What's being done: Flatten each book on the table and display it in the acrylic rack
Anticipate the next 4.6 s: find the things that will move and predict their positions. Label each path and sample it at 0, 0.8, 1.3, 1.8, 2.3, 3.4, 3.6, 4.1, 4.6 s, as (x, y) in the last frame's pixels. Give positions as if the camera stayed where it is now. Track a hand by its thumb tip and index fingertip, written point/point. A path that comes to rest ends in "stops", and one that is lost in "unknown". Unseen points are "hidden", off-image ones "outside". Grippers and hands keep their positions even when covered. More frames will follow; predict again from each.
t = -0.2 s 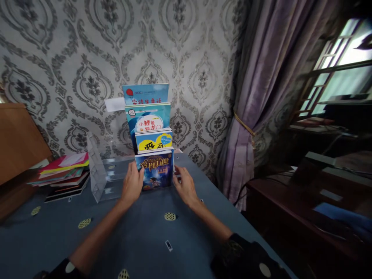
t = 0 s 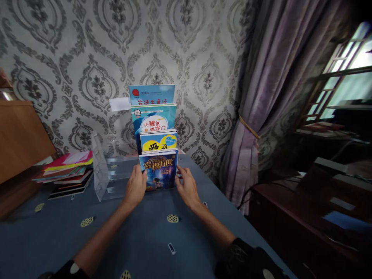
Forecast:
pink picture puzzle book: (71, 159) (71, 159) (71, 159) (71, 159) (73, 159) (69, 163) (57, 211) (65, 235) (67, 242)
left hand: (145, 171)/(146, 169) (145, 175)/(144, 161) (144, 175)/(144, 161) (120, 186)/(127, 177) (80, 163)/(80, 158) (71, 169)/(77, 166) (27, 253)/(58, 225) (23, 255)/(50, 232) (52, 223)/(52, 213)
right hand: (177, 176)/(173, 165) (176, 175)/(172, 166) (175, 176)/(171, 167) (178, 186)/(179, 176) (176, 198)/(174, 194) (175, 199)/(174, 201) (174, 200)/(173, 203) (174, 203)/(171, 203) (174, 205)/(170, 205)

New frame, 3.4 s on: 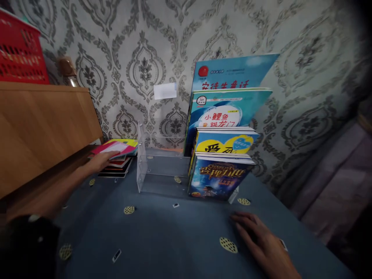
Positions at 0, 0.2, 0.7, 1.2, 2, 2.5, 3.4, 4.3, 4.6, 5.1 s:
pink picture puzzle book: (113, 149) (103, 193) (107, 216) (109, 221) outside outside outside outside outside outside
left hand: (116, 155)/(120, 153) (83, 226)/(105, 208) (80, 225)/(98, 210) (100, 202)/(99, 191) (169, 238)/(171, 214) (153, 222)/(156, 219) (187, 233)/(192, 221) (198, 238)/(206, 228) (201, 253)/(209, 244) outside/(217, 272)
right hand: (235, 223)/(229, 223) (235, 226)/(229, 226) (234, 229)/(225, 225) (233, 231)/(224, 227) (204, 263)/(193, 241) (208, 265)/(195, 242) (207, 266)/(195, 245) (215, 252)/(201, 232) (221, 250)/(207, 222) (216, 254)/(198, 238)

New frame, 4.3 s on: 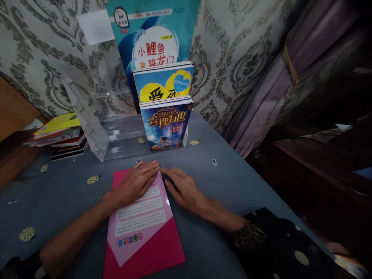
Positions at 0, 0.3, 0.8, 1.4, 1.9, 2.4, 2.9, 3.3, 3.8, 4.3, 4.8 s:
pink picture puzzle book: (140, 216) (140, 218) (140, 215) (139, 211) (138, 215) (134, 217) (129, 214) (136, 216) (137, 214) (139, 218) outside
left hand: (155, 177)/(162, 169) (156, 186)/(164, 178) (158, 202)/(168, 192) (170, 261)/(181, 244) outside/(180, 272) outside outside outside outside outside/(117, 266) outside
right hand: (166, 181)/(156, 172) (171, 178)/(160, 163) (166, 182)/(154, 177) (163, 185)/(155, 180) (161, 191)/(154, 183) (155, 200)/(148, 196) (108, 272)/(92, 260) (113, 194)/(104, 186) (138, 179)/(135, 166) (152, 210)/(147, 186) outside/(164, 277)

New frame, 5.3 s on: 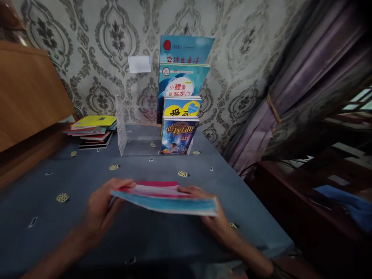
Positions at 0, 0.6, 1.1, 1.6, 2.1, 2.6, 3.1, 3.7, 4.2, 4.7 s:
pink picture puzzle book: (163, 195) (155, 187) (155, 188) (155, 190) (157, 188) (156, 190) (157, 188) (157, 190) (158, 187) (160, 178)
left hand: (124, 196)/(133, 185) (135, 182)/(138, 173) (142, 172)/(143, 164) (152, 168)/(154, 160) (168, 165)/(172, 160) (168, 165)/(173, 161) (171, 171)/(177, 167) (173, 190)/(182, 183) (170, 228)/(184, 199) (174, 208)/(183, 186)
right hand: (186, 199)/(177, 192) (175, 183)/(172, 180) (169, 179)/(164, 172) (170, 180)/(165, 171) (170, 179)/(165, 170) (175, 174)/(169, 164) (180, 165)/(178, 157) (175, 169)/(171, 166) (174, 173)/(169, 167) (176, 173)/(169, 168)

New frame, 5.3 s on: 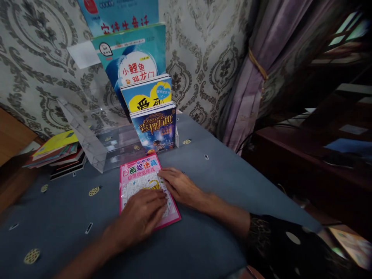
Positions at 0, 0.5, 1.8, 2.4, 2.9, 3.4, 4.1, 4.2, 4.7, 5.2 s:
pink picture puzzle book: (146, 192) (146, 195) (144, 193) (143, 195) (147, 195) (146, 195) (151, 219) stops
left hand: (164, 206)/(172, 202) (148, 168)/(152, 161) (120, 174)/(129, 168) (120, 175)/(129, 168) (121, 175)/(130, 168) (122, 178)/(130, 169) (128, 190)/(134, 180) (132, 188)/(138, 178) (156, 180)/(163, 169) (155, 178)/(160, 168)
right hand: (165, 182)/(156, 179) (165, 182)/(154, 175) outside/(106, 243) (149, 220)/(145, 192) (145, 173)/(148, 159) (152, 186)/(152, 170) (161, 205)/(157, 183) stops

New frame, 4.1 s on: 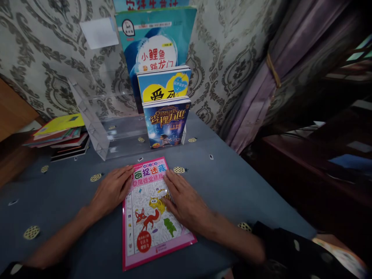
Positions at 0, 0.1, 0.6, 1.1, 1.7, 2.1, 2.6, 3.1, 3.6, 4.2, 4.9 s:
pink picture puzzle book: (152, 210) (152, 210) (153, 211) (153, 211) (153, 210) (153, 212) (154, 205) (152, 210) (154, 208) (146, 199) (157, 212)
left hand: (132, 179)/(137, 171) (136, 178)/(142, 169) (160, 173)/(168, 163) (159, 171)/(165, 162) (144, 176)/(148, 167) (165, 185)/(171, 175) outside (118, 199)/(124, 184) (134, 202)/(141, 187) (117, 238)/(136, 195) (140, 237)/(154, 221)
right hand: (163, 198)/(161, 177) (163, 198)/(161, 177) (162, 199)/(160, 176) (162, 198)/(161, 177) (164, 196)/(160, 176) (176, 175)/(172, 161) (171, 182)/(165, 169) (166, 205)/(157, 187) (170, 198)/(170, 174) (179, 179)/(168, 169) (126, 189)/(120, 174)

